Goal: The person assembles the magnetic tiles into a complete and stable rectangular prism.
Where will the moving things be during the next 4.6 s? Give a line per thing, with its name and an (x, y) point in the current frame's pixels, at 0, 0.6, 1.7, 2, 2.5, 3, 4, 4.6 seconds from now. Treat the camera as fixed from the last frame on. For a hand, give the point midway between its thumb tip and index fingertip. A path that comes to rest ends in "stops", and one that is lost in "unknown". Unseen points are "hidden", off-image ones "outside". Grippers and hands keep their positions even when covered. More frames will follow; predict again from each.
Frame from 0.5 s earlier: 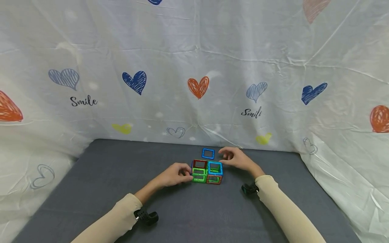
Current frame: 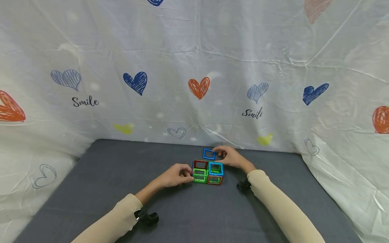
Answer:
blue square magnetic tile: (209, 155) (209, 155) (209, 154) (209, 155) (210, 155) (215, 157) (225, 157) (215, 161)
right hand: (212, 158) (209, 160) (210, 160) (210, 160) (210, 160) (217, 162) (227, 164) (217, 169)

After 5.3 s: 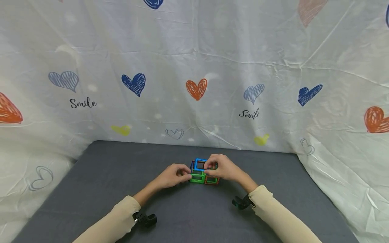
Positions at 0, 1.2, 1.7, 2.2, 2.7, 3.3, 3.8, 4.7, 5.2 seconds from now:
left hand: (189, 176) (192, 166) (194, 166) (194, 166) (193, 166) (192, 167) (192, 167) (195, 169) (195, 173)
right hand: (203, 172) (219, 167) (216, 168) (215, 167) (216, 167) (216, 167) (216, 167) (215, 167) (215, 176)

